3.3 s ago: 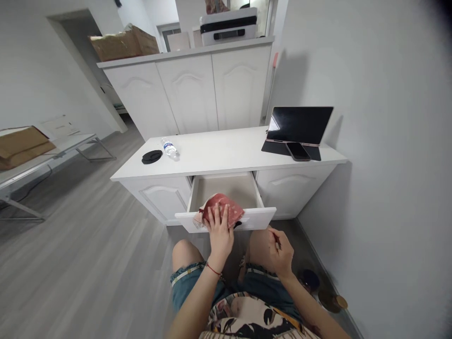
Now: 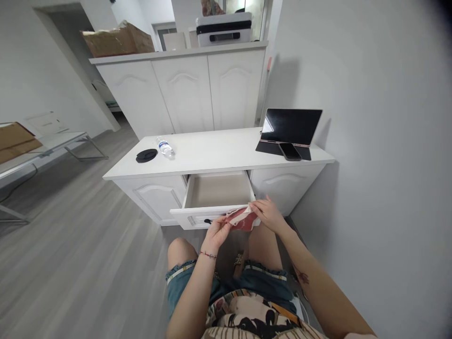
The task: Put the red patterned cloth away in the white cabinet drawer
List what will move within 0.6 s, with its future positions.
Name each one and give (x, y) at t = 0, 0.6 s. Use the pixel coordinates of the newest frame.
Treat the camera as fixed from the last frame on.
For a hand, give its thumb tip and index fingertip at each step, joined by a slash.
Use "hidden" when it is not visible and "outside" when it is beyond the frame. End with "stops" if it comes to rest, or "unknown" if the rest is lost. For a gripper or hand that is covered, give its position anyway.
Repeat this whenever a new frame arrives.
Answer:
red patterned cloth: (242, 218) (203, 217)
left hand: (229, 218)/(235, 208) (184, 223)/(193, 214)

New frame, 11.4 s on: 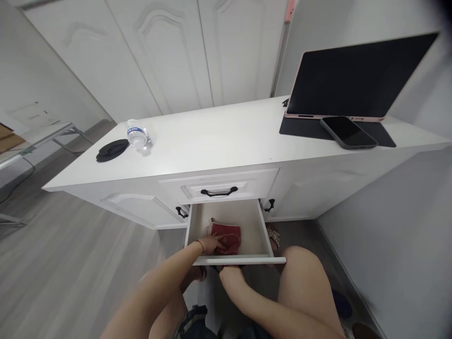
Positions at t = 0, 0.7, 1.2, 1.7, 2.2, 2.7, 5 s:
red patterned cloth: (226, 237) (216, 216) (232, 213) (236, 224) (212, 233) (146, 271) (253, 225)
white drawer with black handle: hidden hidden hidden hidden (224, 259) (225, 239) (224, 235)
left hand: (214, 253)/(228, 251) (210, 229)/(223, 220) (229, 226)/(238, 216) (235, 234)/(239, 232) (204, 233)/(208, 225) (147, 268)/(143, 263) (265, 244)/(265, 240)

